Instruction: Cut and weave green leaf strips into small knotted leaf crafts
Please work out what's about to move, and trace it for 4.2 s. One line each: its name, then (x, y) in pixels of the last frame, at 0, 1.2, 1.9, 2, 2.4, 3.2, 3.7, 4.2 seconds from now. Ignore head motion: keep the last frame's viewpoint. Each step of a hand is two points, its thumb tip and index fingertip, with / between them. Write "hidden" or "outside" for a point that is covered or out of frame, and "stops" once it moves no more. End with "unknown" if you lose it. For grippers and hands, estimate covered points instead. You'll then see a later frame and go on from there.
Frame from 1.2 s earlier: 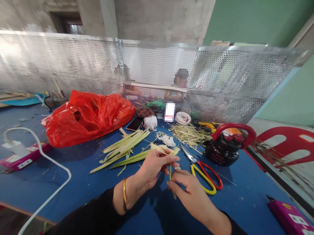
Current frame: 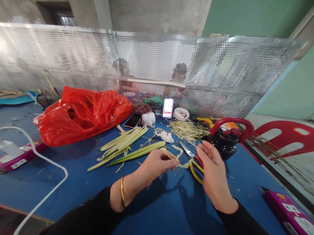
pale green woven leaf strip: (178, 161) (184, 182) (178, 169) (178, 168) (183, 172) (179, 162) (173, 156) (174, 155)
left hand: (180, 165)/(178, 164) (195, 189)/(198, 204) (182, 157)/(189, 175) (181, 157)/(187, 173) (188, 170)/(187, 182) (181, 159)/(177, 169) (176, 150)/(179, 160) (178, 154)/(178, 162)
right hand: (198, 147)/(201, 142) (177, 162)/(184, 169) (191, 147)/(190, 163) (184, 150)/(186, 170) (182, 155)/(185, 164) (186, 155)/(190, 165) (192, 151)/(190, 152) (172, 166)/(177, 177)

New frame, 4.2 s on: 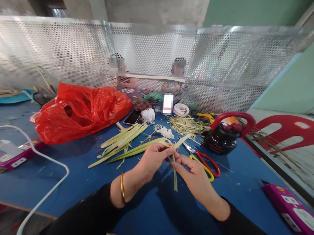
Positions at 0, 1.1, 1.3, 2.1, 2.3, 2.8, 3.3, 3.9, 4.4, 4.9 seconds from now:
pale green woven leaf strip: (174, 151) (177, 155) (176, 153) (180, 162) (181, 161) (181, 168) (181, 166) (177, 152) (173, 150) (172, 150)
left hand: (178, 150)/(178, 158) (178, 153)/(176, 155) (176, 151)/(174, 153) (183, 162)/(179, 167) (183, 162)/(181, 166) (183, 166)/(184, 171) (187, 168)/(182, 177) (179, 153)/(176, 156) (174, 146)/(175, 153) (173, 145)/(174, 150)
right hand: (173, 162)/(178, 172) (183, 152)/(183, 157) (184, 149)/(184, 153) (182, 151)/(187, 160) (183, 148)/(186, 159) (176, 157)/(176, 160) (180, 153)/(181, 159) (177, 155)/(178, 163) (180, 154)/(180, 161) (179, 153)/(177, 157)

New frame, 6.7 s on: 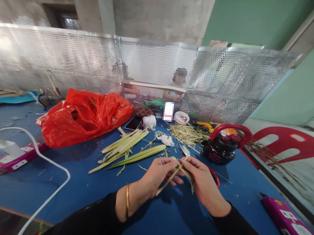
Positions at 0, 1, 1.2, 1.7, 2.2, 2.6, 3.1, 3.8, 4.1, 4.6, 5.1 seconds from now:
pale green woven leaf strip: (180, 167) (174, 160) (175, 162) (176, 162) (175, 160) (175, 161) (175, 160) (180, 181) (180, 171) (169, 164) (169, 161)
left hand: (181, 161)/(182, 169) (179, 159)/(176, 159) (180, 161)/(178, 162) (179, 163)/(178, 162) (180, 160)/(177, 160) (178, 159)/(175, 159) (174, 156)/(172, 157) (188, 176)/(186, 183) (186, 179)/(183, 186) (172, 156)/(173, 158) (174, 158)/(174, 159)
right hand: (182, 161)/(183, 165) (176, 168)/(177, 171) (175, 168)/(176, 175) (176, 171)/(178, 180) (179, 163)/(177, 162) (178, 165)/(178, 173) (178, 166)/(179, 175) (179, 164)/(177, 173) (177, 169)/(177, 172) (175, 178)/(167, 178) (172, 180)/(166, 177)

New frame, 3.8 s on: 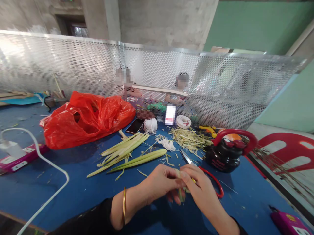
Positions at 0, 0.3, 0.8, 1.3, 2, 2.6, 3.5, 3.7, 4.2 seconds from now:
pale green woven leaf strip: (181, 189) (181, 178) (169, 170) (169, 167) (176, 172) (179, 176) (182, 180) (181, 180) (176, 172)
left hand: (190, 183)/(187, 191) (187, 187)/(184, 195) (172, 161)/(174, 164) (175, 164)/(175, 164) (181, 165)/(179, 170) (185, 173)/(182, 175) (187, 181)/(186, 185) (186, 181)/(188, 186) (181, 173)/(180, 176)
right hand: (180, 171)/(178, 180) (178, 175)/(177, 178) (175, 186)/(167, 185) (173, 187)/(166, 183) (183, 167)/(183, 171) (179, 168)/(180, 175) (185, 169)/(186, 179) (183, 169)/(185, 179) (184, 172)/(180, 171)

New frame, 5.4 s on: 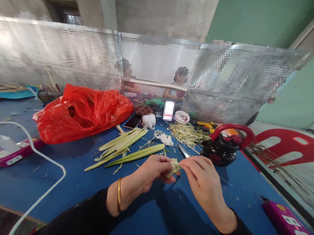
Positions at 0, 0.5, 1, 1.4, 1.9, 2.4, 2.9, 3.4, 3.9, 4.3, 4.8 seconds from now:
left hand: (179, 167)/(179, 169) (178, 168)/(179, 170) (177, 171)/(181, 174) (178, 166)/(180, 175) (179, 163)/(179, 171) (177, 166)/(176, 170) (176, 165)/(175, 170) (176, 165)/(175, 172) (180, 161)/(180, 166) (178, 158)/(178, 162) (181, 163)/(180, 163)
right hand: (186, 165)/(181, 166) (186, 164)/(180, 168) (187, 163)/(180, 169) (183, 168)/(177, 170) (178, 176)/(169, 168) (175, 176)/(168, 172) (176, 175)/(168, 171) (166, 185)/(161, 190) (175, 181)/(169, 186) (168, 188)/(160, 195) (185, 156)/(183, 162)

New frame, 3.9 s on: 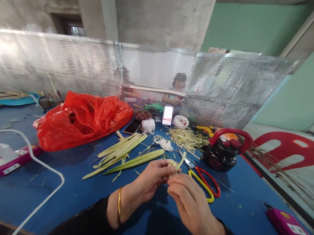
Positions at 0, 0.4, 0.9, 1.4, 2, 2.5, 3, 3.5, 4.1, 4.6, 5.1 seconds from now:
pale green woven leaf strip: (175, 168) (175, 169) (173, 168) (173, 168) (169, 163) (171, 166) (175, 177) (179, 185) stops
left hand: (180, 167)/(180, 172) (178, 164)/(178, 168) (181, 169)/(180, 169) (180, 173)/(180, 172) (176, 166)/(172, 166) (179, 171)/(177, 167) (181, 184)/(183, 179) (186, 195)/(182, 197) (189, 194)/(186, 205) (186, 189)/(183, 193) (187, 188)/(181, 190)
right hand: (175, 188)/(169, 194) (168, 196)/(160, 203) (185, 162)/(183, 168) (183, 163)/(179, 165) (171, 189)/(178, 196) (164, 183)/(165, 194) (186, 168)/(186, 168) (177, 171)/(180, 179) (177, 171)/(181, 181) (177, 171)/(180, 180) (179, 180)/(181, 182)

